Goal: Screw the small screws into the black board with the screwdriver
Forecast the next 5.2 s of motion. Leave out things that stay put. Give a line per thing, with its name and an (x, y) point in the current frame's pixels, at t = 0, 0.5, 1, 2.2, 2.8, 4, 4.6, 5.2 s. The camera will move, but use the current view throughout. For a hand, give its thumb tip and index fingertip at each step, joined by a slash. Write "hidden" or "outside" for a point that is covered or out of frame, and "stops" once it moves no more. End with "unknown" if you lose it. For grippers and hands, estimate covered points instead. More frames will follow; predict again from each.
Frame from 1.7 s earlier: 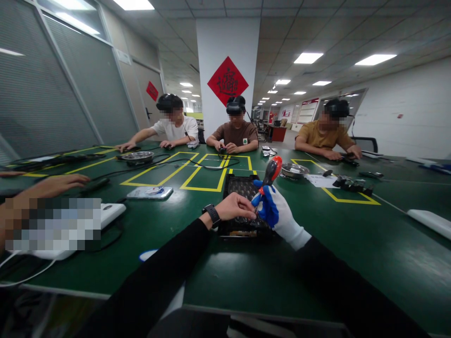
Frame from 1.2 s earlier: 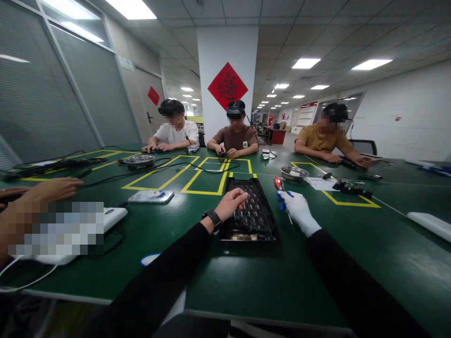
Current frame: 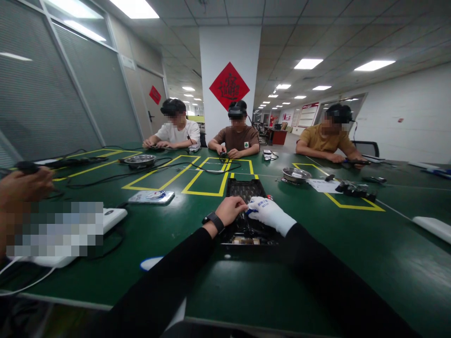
right hand: (249, 215)/(248, 212) (255, 209)/(251, 208) (256, 213)/(255, 205) (253, 211)/(257, 210) (253, 211)/(256, 211) (259, 233)/(257, 233) stops

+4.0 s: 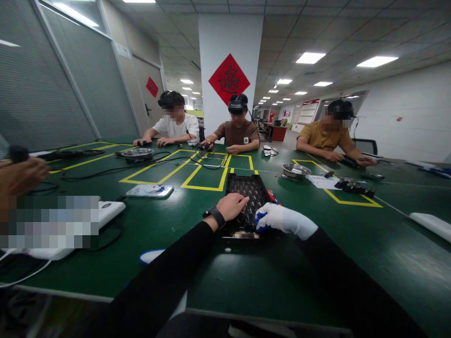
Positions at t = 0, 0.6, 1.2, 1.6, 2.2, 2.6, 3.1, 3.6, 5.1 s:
red and black screwdriver: (271, 196) (271, 196) (271, 196) (271, 196) (271, 196) (271, 196) (271, 196) (271, 196) (273, 182)
left hand: (249, 198)/(243, 210) (249, 198)/(243, 210) (249, 198)/(243, 211) (249, 199)/(243, 211) (249, 199)/(243, 211) (249, 199)/(243, 211) (249, 199)/(243, 211) (249, 200)/(243, 211) (264, 211)/(252, 220)
right hand: (260, 227)/(259, 227) (263, 227)/(258, 231) (261, 226)/(259, 229) (264, 229)/(257, 230) (260, 226)/(257, 228) (263, 229)/(258, 228) (259, 230)/(258, 229) (262, 228)/(257, 229) (277, 178)/(266, 180)

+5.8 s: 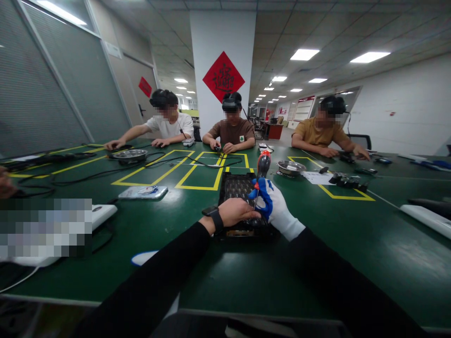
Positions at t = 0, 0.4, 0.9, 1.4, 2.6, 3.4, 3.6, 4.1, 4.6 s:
right hand: (263, 178)/(259, 181) (262, 180)/(256, 182) (262, 180)/(254, 181) (260, 182)/(252, 183) (258, 182)/(254, 184) (258, 183)/(258, 187) (257, 186)/(253, 184) (257, 185)/(252, 185) (260, 181)/(254, 185)

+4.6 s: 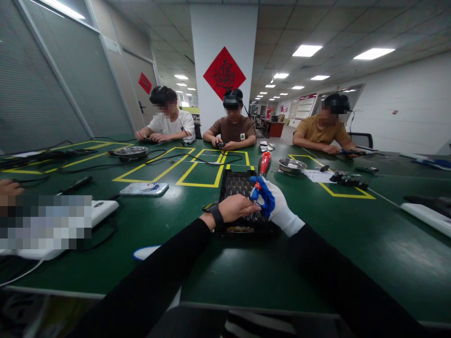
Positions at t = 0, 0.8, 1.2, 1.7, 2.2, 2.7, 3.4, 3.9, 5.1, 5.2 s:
right hand: (260, 179)/(254, 183) (253, 192)/(251, 183) (260, 180)/(254, 181) (259, 181)/(260, 187) (260, 180)/(256, 184) (262, 180)/(254, 180) (259, 185)/(252, 183) (261, 180)/(255, 182) stops

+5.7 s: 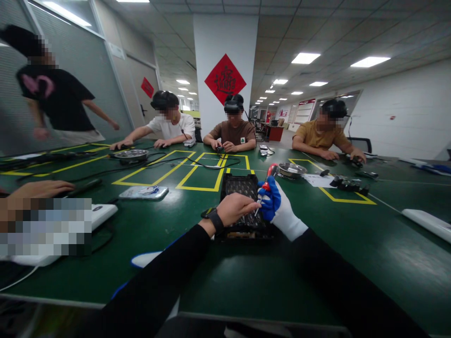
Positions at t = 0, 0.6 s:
red and black screwdriver: (268, 183) (222, 177)
left hand: (259, 205)/(245, 214) (219, 169)/(231, 177)
right hand: (270, 178)/(262, 184) (230, 181)/(235, 191)

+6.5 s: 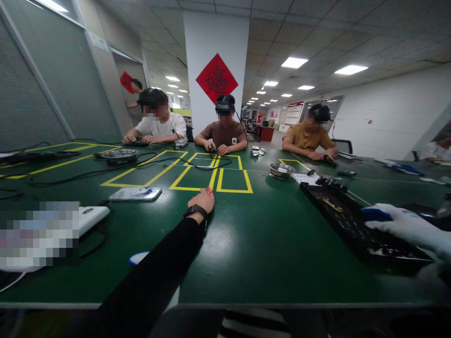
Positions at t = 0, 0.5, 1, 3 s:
black keyboard board: hidden (341, 219) (281, 224) (242, 221)

